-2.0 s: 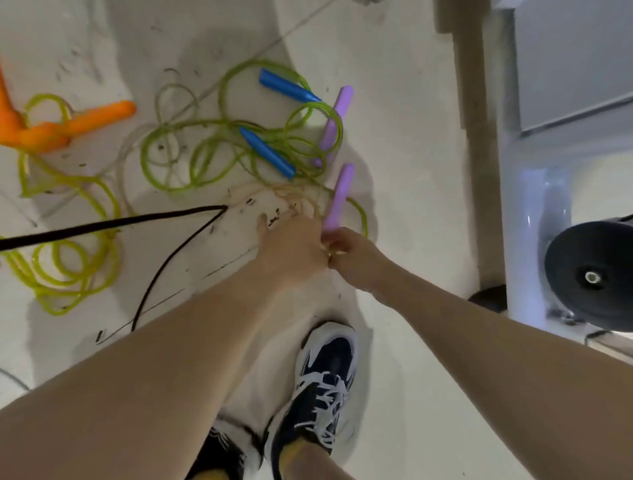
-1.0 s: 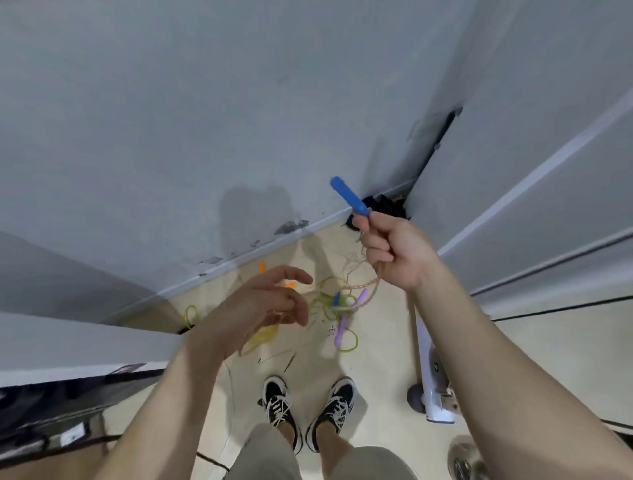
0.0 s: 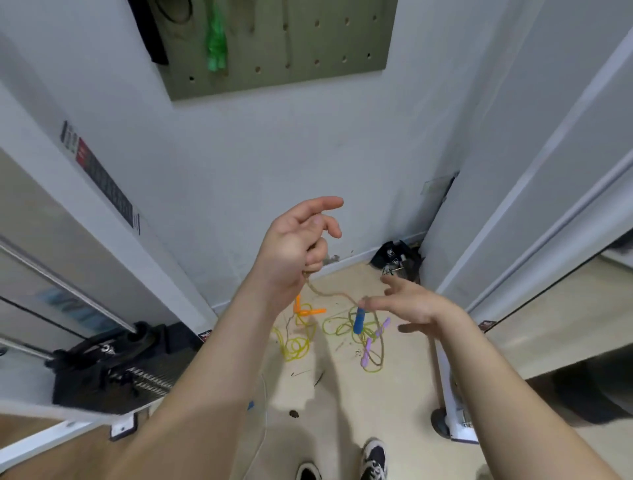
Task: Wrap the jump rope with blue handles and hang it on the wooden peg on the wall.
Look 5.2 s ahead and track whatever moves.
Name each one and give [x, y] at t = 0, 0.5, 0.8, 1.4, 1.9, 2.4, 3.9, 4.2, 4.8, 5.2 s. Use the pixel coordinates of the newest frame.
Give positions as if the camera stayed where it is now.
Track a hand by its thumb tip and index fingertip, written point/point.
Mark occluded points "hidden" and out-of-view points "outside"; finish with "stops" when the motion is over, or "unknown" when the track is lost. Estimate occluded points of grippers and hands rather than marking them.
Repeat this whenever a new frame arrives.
jump rope with blue handles: [348, 309] [367, 408] [445, 468] outside outside outside outside outside outside outside
left hand: [320, 222]/[338, 207] [373, 210]/[397, 203] [349, 332]/[375, 305] outside/[407, 457] outside outside unknown
right hand: [356, 307]/[373, 278] [349, 371]/[357, 399] [422, 389]/[428, 431] [508, 424]/outside [453, 394]/[418, 461] outside outside outside outside outside

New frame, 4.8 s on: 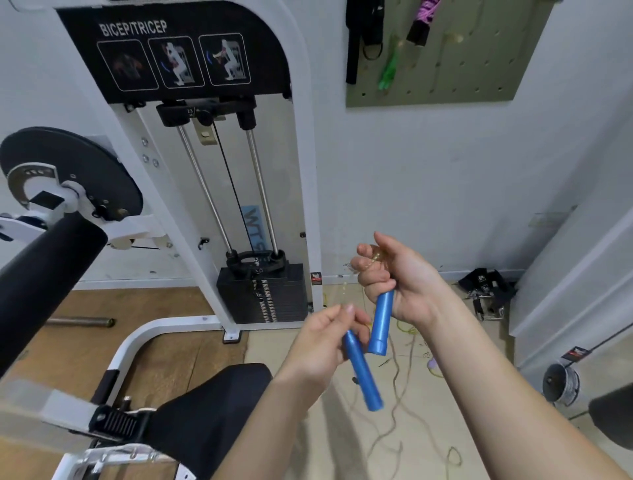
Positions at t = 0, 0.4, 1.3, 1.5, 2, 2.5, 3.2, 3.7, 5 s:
jump rope with blue handles: [372, 344] [349, 342] [365, 324] [366, 325] [359, 300] [355, 305] [370, 299] [388, 282] [406, 330]
left hand: [355, 305]/[369, 322] [362, 284]/[361, 286] [348, 262]/[363, 293] [355, 263]/[364, 289] [339, 251]/[340, 270] [352, 252]/[343, 270] [351, 227]/[371, 253] [373, 220]/[400, 254] [415, 325]/[413, 310]
right hand: [369, 236]/[362, 251] [330, 257]/[330, 267] [330, 322]/[356, 344] [350, 290]/[331, 343] [369, 276]/[338, 301] [366, 280]/[322, 305] [374, 278]/[353, 308] [371, 282]/[378, 303] [385, 337]/[407, 309]

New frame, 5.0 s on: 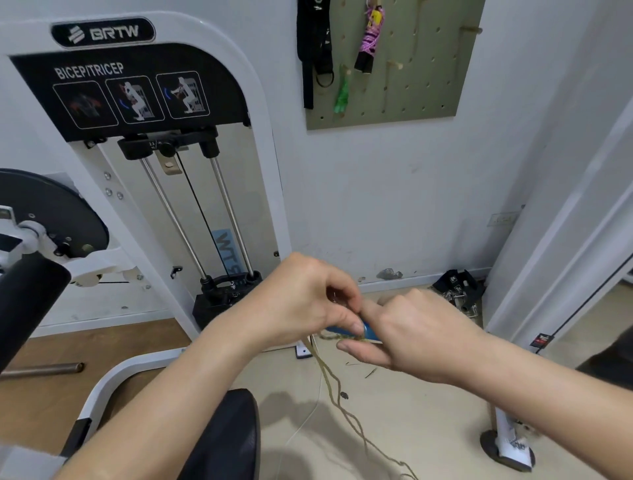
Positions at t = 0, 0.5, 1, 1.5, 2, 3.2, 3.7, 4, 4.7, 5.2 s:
jump rope with blue handles: [358, 331] [360, 345] [366, 286] [361, 326] [372, 330] [364, 256] [363, 295] [341, 296] [373, 240] [355, 301]
left hand: [364, 325]/[360, 311] [367, 317]/[358, 321] [344, 284]/[345, 307] [348, 336]/[339, 328] [386, 301]/[369, 293] [350, 291]/[343, 299] [363, 284]/[366, 274] [366, 258]/[363, 281] [365, 277]/[366, 285] [382, 280]/[367, 277]
right hand: [339, 339]/[362, 311] [356, 346]/[377, 320] [360, 295]/[383, 285] [379, 334]/[391, 325] [368, 325]/[372, 292] [391, 261]/[390, 247] [365, 303]/[373, 276] [349, 256]/[371, 283] [406, 229]/[402, 251] [366, 237]/[386, 265]

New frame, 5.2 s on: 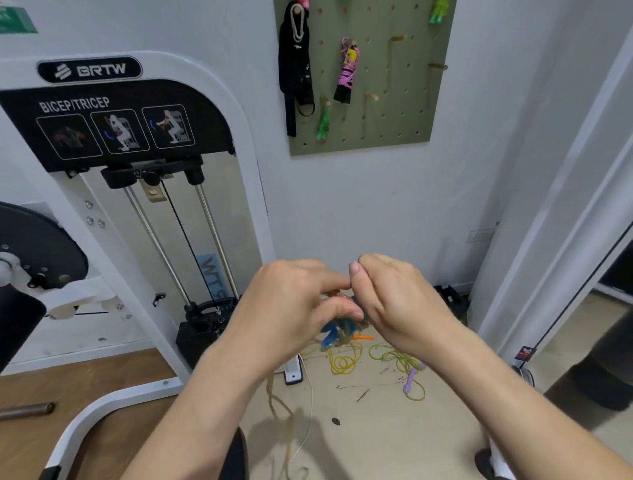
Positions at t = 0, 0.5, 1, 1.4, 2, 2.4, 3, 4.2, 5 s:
jump rope with blue handles: [340, 327] [352, 301] [346, 285] [371, 252] [525, 234] [570, 248] [539, 205] [501, 201] [573, 199]
left hand: [365, 304]/[351, 301] [352, 263]/[365, 281] [361, 272]/[353, 289] [374, 271]/[389, 270] [522, 240]/[498, 244] [587, 225]/[564, 225] [524, 204]/[537, 194] [477, 201]/[499, 220] [569, 189]/[554, 184]
right hand: [348, 263]/[368, 290] [364, 247]/[376, 284] [380, 246]/[374, 282] [387, 250]/[396, 258] [510, 237]/[527, 232] [572, 226]/[574, 229] [555, 191]/[553, 187] [525, 185]/[523, 194] [583, 174]/[588, 180]

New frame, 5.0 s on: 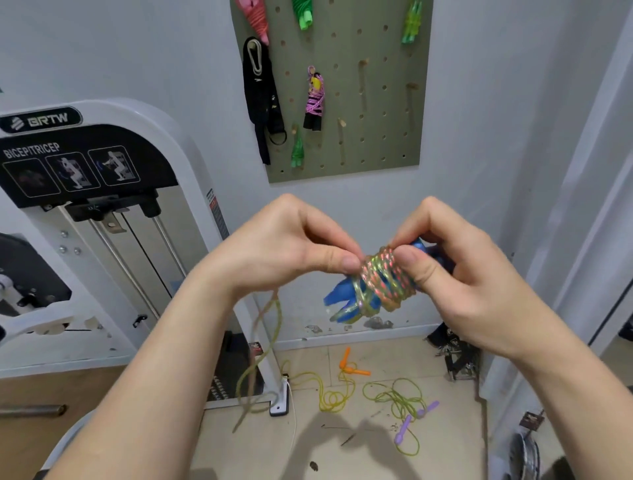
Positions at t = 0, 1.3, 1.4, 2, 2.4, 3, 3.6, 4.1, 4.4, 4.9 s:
jump rope with blue handles: [378, 282] [384, 275] [380, 279] [336, 223] [288, 201] [277, 193] [329, 165] [338, 154] [345, 134] [336, 137]
left hand: [366, 270]/[365, 259] [380, 282]/[361, 265] [375, 287]/[357, 268] [317, 234]/[326, 239] [274, 222]/[273, 224] [270, 187]/[265, 186] [316, 169]/[322, 165] [339, 156]/[342, 148] [344, 140]/[345, 124] [322, 142]/[321, 144]
right hand: [391, 250]/[398, 258] [390, 250]/[395, 258] [389, 247]/[396, 257] [362, 213]/[360, 219] [301, 193]/[298, 195] [288, 179]/[293, 184] [345, 164]/[344, 163] [331, 144]/[331, 147] [340, 133]/[340, 133] [335, 137]/[338, 140]

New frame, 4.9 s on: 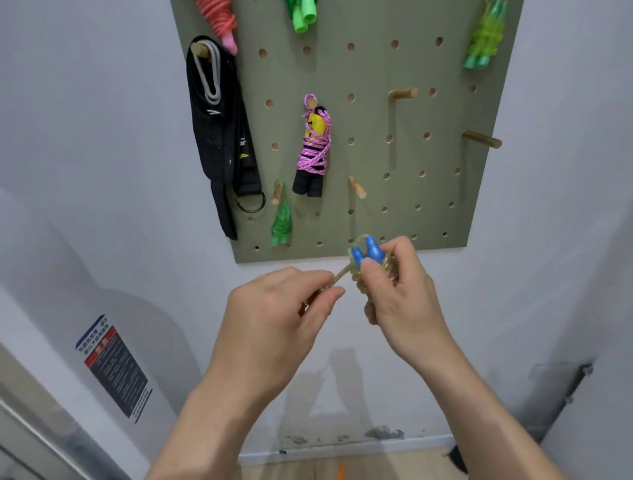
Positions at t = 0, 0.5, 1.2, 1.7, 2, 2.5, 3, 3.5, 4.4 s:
jump rope with blue handles: [370, 263] [323, 291] [314, 279] [291, 304] [304, 294] [307, 313] [315, 276] [299, 277] [301, 294]
left hand: [337, 283]/[334, 282] [315, 286]/[325, 269] [311, 294]/[296, 295] [307, 255]/[296, 260] [307, 253]/[306, 248] [291, 252]/[295, 236] [291, 247]/[289, 241] [282, 276]/[281, 262] [288, 292]/[279, 264]
right hand: [365, 256]/[372, 265] [295, 289]/[315, 282] [293, 309]/[293, 299] [283, 295]/[289, 306] [301, 279]/[302, 292] [301, 281]/[279, 292] [305, 276]/[323, 285] [291, 281]/[313, 276] [307, 285]/[320, 282]

